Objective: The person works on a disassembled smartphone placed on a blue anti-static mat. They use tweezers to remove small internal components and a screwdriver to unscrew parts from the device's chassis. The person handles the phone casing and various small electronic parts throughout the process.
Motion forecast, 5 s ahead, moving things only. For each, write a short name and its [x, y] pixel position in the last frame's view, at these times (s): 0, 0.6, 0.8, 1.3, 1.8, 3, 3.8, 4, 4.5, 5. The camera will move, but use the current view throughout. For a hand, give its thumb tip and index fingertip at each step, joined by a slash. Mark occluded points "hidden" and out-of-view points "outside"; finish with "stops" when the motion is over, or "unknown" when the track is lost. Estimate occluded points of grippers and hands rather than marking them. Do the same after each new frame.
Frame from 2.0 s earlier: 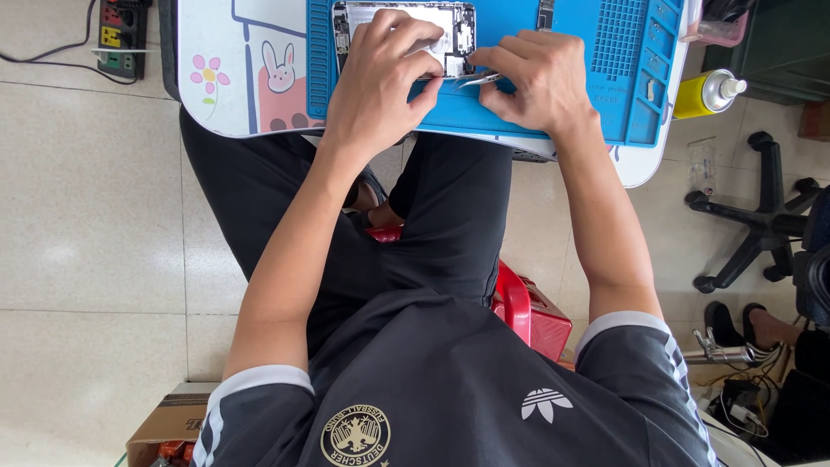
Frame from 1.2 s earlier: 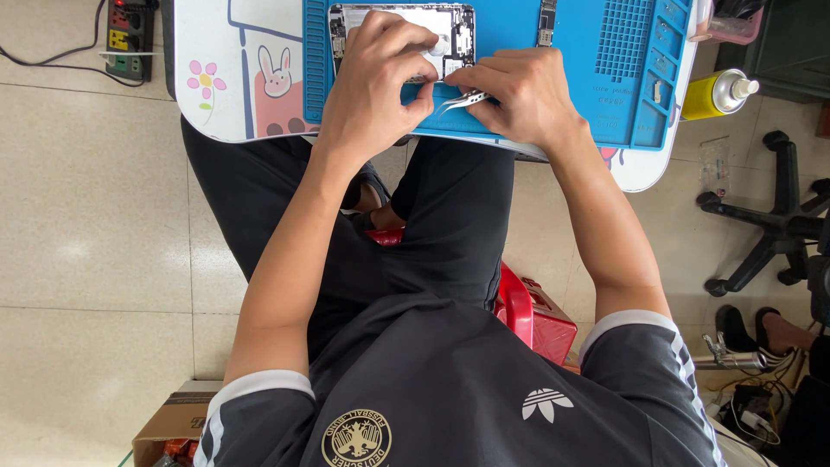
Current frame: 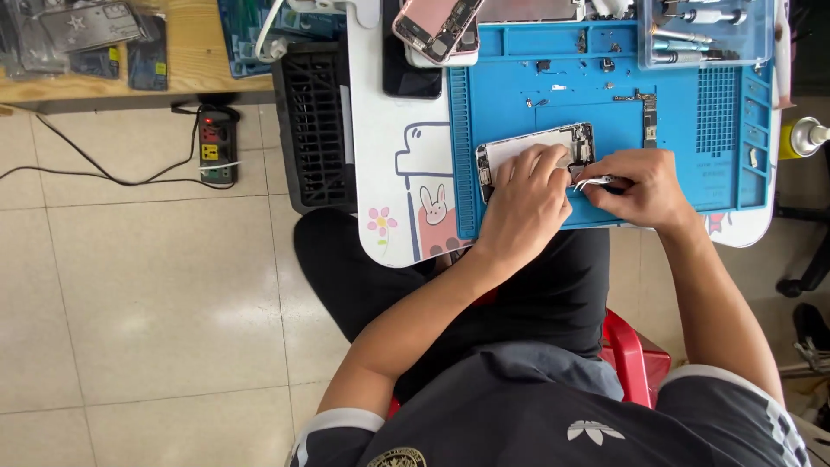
opened smartphone chassis: [536, 160] [471, 115] [459, 118] [456, 133] [456, 129] [467, 111] stops
curved metal tweezers: [607, 182] [536, 138] [518, 145] [509, 160] [525, 164] [515, 157] [515, 155] [520, 158] [519, 151] [517, 151]
left hand: [556, 188]/[556, 183] [494, 147]/[494, 143] [484, 151]/[482, 147] [483, 160]/[483, 157] [478, 160]/[467, 80] [489, 120]/[488, 82] [490, 114]/[490, 86] [492, 118]/[502, 74] [492, 115]/[497, 84] [490, 112]/[486, 89]
right hand: [585, 183]/[577, 180] [530, 143]/[514, 136] [513, 147]/[502, 139] [510, 159]/[508, 150] [513, 158]/[504, 151] [511, 141]/[497, 132] stops

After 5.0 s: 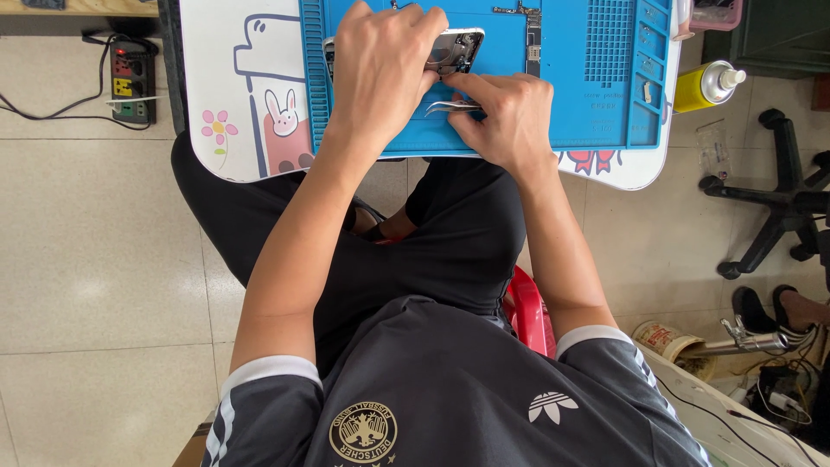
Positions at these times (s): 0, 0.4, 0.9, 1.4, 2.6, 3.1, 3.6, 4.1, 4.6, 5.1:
curved metal tweezers: [467, 106] [470, 104] [616, 98] [633, 98] [657, 46] [657, 46] [659, 44] [655, 54] [499, 86] [491, 89]
left hand: [436, 61]/[427, 33] [442, 56]/[424, 27] [438, 58]/[431, 36] [442, 61]/[431, 35] [444, 64]/[459, 0] stops
right hand: [462, 102]/[447, 82] [462, 104]/[446, 82] [612, 121]/[604, 94] [615, 95]/[610, 92] [643, 32]/[637, 32] [641, 33]/[633, 35] [642, 32]/[637, 33] [634, 41]/[624, 43] [477, 83]/[477, 78] [472, 86]/[473, 82]

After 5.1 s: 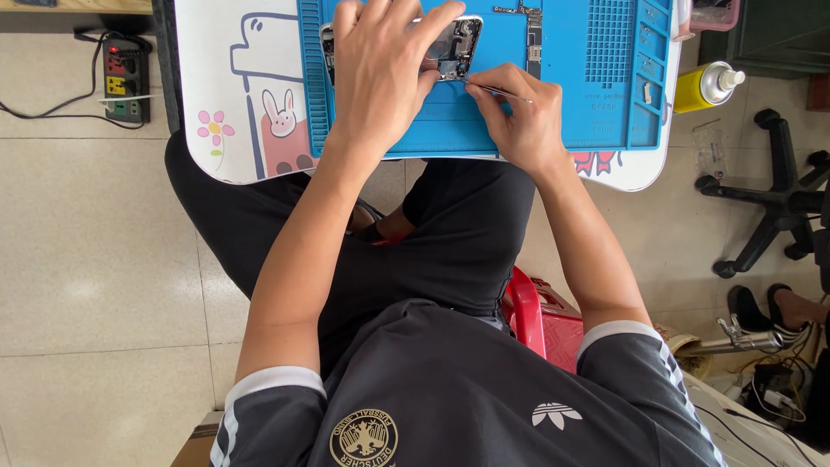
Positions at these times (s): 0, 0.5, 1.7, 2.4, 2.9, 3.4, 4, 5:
curved metal tweezers: [490, 90] [488, 90] [502, 69] [498, 73] [495, 78] [497, 74] [495, 75] [504, 73]
left hand: [436, 52]/[455, 1] [438, 54]/outside [435, 51]/outside [434, 51]/outside [440, 56]/outside [438, 55]/outside [433, 63]/[427, 76] [434, 65]/[428, 77]
right hand: [471, 86]/[472, 82] [469, 87]/[470, 82] [477, 66]/[469, 82] [476, 72]/[469, 73] [473, 75]/[469, 73] [475, 72]/[470, 73] [473, 74]/[469, 76] [480, 71]/[473, 78]

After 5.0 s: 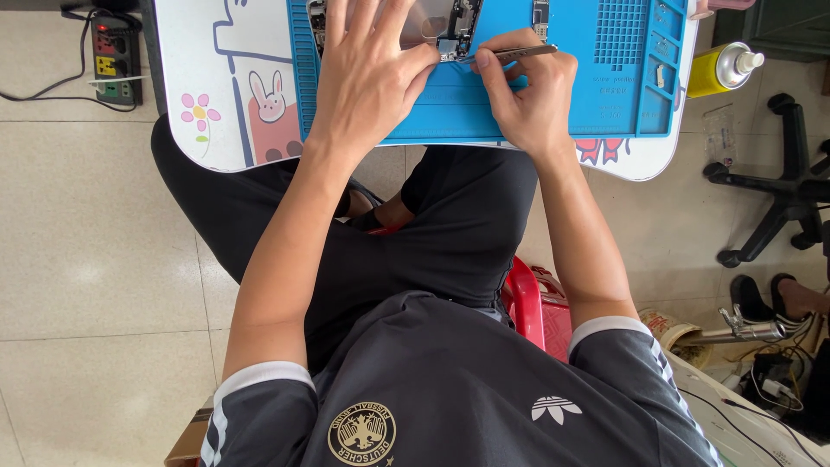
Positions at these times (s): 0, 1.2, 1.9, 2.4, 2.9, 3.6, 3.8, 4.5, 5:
curved metal tweezers: [508, 53] [506, 55] [500, 59] [501, 66] stops
right hand: [483, 51]/[475, 59] [481, 46]/[477, 56] [475, 52]/[473, 56] [479, 56]/[473, 65] [477, 59]/[472, 60] [472, 68]/[469, 60] stops

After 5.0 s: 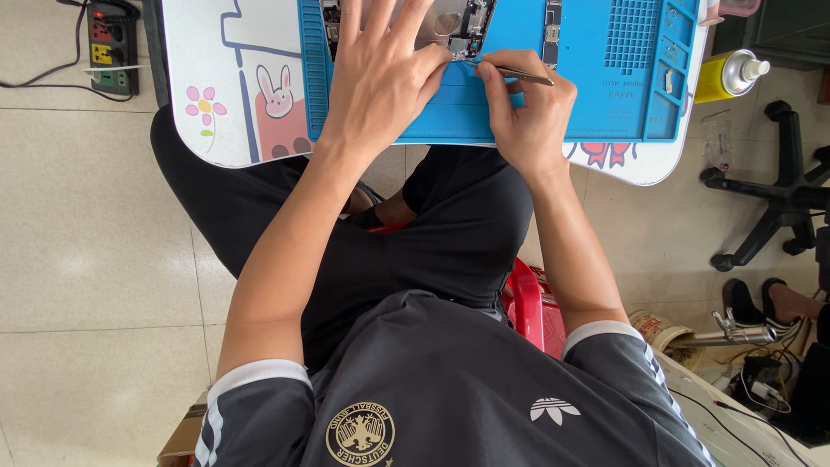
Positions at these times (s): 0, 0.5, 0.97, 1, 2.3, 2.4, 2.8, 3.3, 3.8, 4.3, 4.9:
curved metal tweezers: [508, 71] [507, 69] [507, 72] [507, 72] [505, 72] [505, 71] [504, 71] [503, 69] [520, 56] [519, 58] [544, 74]
right hand: [485, 67]/[481, 62] [485, 61]/[480, 61] [486, 63]/[482, 60] [486, 64]/[482, 60] [484, 65]/[480, 60] [484, 65]/[481, 59] [484, 64]/[480, 59] [483, 65]/[480, 59] [493, 51]/[486, 57] [493, 52]/[486, 58] [518, 66]/[511, 76]

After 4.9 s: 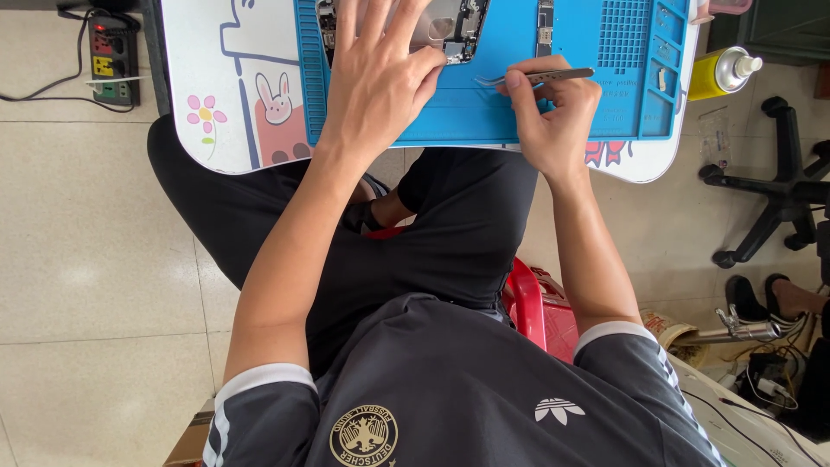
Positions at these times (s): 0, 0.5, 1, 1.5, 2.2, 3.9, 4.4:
curved metal tweezers: [537, 77] [529, 78] [533, 77] [508, 74] [504, 76] [583, 58] [583, 58]
left hand: [441, 50]/[435, 56] [441, 49]/[435, 57] [442, 49]/[431, 59] [441, 48]/[431, 59] [436, 46]/[430, 62] [423, 55]/[436, 56] [432, 54]/[436, 63]
right hand: [511, 69]/[505, 79] [506, 71]/[497, 87] [506, 68]/[500, 71] [481, 67]/[478, 66] [477, 70]/[475, 67] [596, 29]/[588, 17] unknown

